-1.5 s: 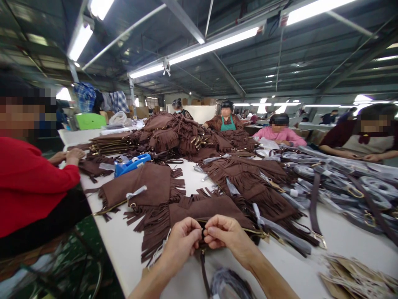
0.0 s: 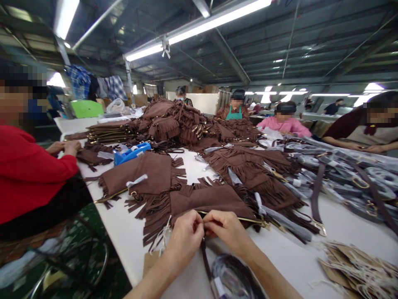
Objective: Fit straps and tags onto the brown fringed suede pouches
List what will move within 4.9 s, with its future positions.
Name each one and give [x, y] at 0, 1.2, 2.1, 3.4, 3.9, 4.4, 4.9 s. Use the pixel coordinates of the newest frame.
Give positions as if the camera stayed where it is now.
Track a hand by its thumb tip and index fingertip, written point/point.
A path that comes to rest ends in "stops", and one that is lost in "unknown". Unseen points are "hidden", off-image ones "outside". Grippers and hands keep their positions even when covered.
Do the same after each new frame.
brown fringed suede pouch: [205, 204] [203, 205] [202, 206] [208, 207] [204, 208] [197, 199] [200, 207]
coiled plastic-wrapped strap: [233, 278] [232, 280] [230, 280] [212, 219] hidden hidden hidden
left hand: [198, 225]/[202, 230] [196, 222]/[199, 229] [194, 223]/[197, 231] [199, 211]/[201, 219] [195, 222]/[206, 223] [191, 215]/[197, 220] [245, 215]/[256, 209]
right hand: [205, 224]/[203, 230] [204, 221]/[203, 227] [205, 223]/[202, 229] [231, 219]/[223, 211] [216, 218]/[212, 220] [259, 205]/[253, 206] [269, 220]/[267, 219]

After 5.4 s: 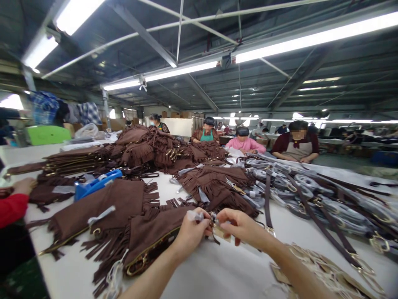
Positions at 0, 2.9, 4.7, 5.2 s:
brown fringed suede pouch: [159, 234] [114, 185] stops
brown fringed suede pouch: hidden hidden [162, 223] [137, 248]
left hand: [209, 222]/[210, 220] [238, 211]/[271, 225] [164, 192]/[172, 192] [167, 270]/[176, 234]
right hand: [219, 226]/[217, 224] [220, 141]/[218, 144] [199, 208]/[191, 187] [203, 245]/[205, 232]

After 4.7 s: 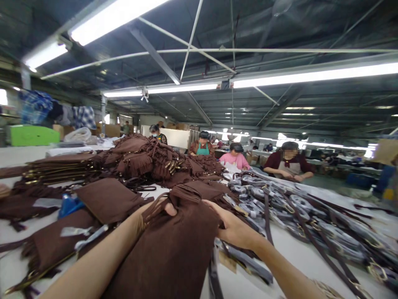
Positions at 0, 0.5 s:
brown fringed suede pouch: [171, 249] [137, 281]
left hand: [173, 212]/[180, 212] outside/[180, 262]
right hand: [211, 232]/[201, 207] [211, 276]/[211, 258]

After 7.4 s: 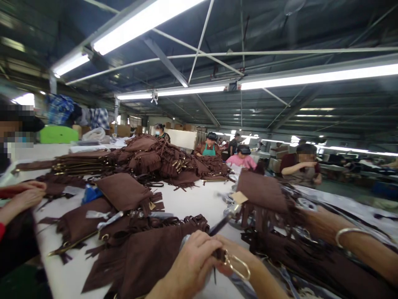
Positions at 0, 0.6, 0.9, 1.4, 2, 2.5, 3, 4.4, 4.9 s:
brown fringed suede pouch: [152, 257] [152, 257] [152, 257] [152, 257] [152, 257] [152, 257] [152, 257] [152, 257] [170, 258]
coiled plastic-wrapped strap: [199, 266] [200, 268] [203, 274] [201, 279] [196, 281] [202, 290] hidden [197, 288] outside
left hand: [219, 258]/[227, 255] [209, 233]/[213, 242] [211, 237]/[219, 239] [212, 236]/[215, 244] [204, 231]/[204, 237] [207, 239]/[212, 244] [203, 239]/[208, 245] [212, 215]/[213, 224] [186, 288]/[188, 252]
right hand: [211, 261]/[216, 259] [214, 237]/[209, 230] [219, 240]/[210, 228] [234, 225]/[230, 228] [239, 230]/[236, 226] [224, 242]/[210, 230] [216, 244]/[208, 250] [232, 227]/[235, 235] [234, 231]/[226, 227]

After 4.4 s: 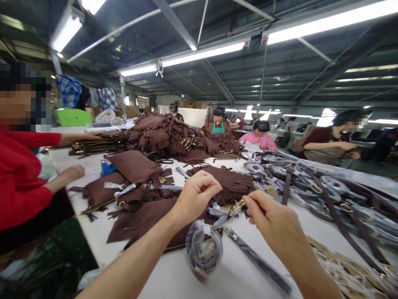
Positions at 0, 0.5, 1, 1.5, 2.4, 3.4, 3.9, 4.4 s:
brown fringed suede pouch: [159, 223] [177, 224] [173, 217] [172, 216] [172, 215] [172, 212] stops
coiled plastic-wrapped strap: [204, 248] [226, 274] [233, 269] [240, 264] stops
left hand: [221, 187]/[220, 196] [193, 248]/[195, 220] [163, 215]/[160, 225] [159, 210]/[164, 212] [171, 230]/[177, 233] [201, 218]/[208, 213] [199, 208]/[208, 205] [199, 210]/[208, 205]
right hand: [242, 200]/[244, 208] [244, 204]/[235, 200] [184, 240]/[185, 250] [188, 240]/[188, 250] [205, 219]/[206, 226] [209, 218]/[209, 224] [209, 218]/[208, 224] [209, 215]/[205, 218]

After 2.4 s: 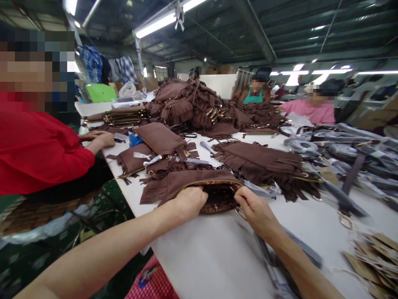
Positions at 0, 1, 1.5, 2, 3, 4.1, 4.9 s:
brown fringed suede pouch: [199, 188] [199, 184] [199, 185] [199, 183] [208, 194] [200, 191] [200, 192]
coiled plastic-wrapped strap: [287, 259] [287, 259] [287, 259] [287, 259] [287, 259] [268, 237] [267, 237]
left hand: [198, 201]/[203, 204] [229, 193]/[237, 190] [227, 184]/[237, 181] [228, 185]/[238, 181] [257, 210]/[257, 213] [241, 188]/[236, 190] [238, 187]/[237, 194]
right hand: [237, 196]/[238, 203] [241, 195]/[240, 200] [240, 195]/[237, 200] [239, 192]/[233, 194] [275, 167]/[261, 174] [252, 183]/[248, 188] [242, 186]/[240, 193]

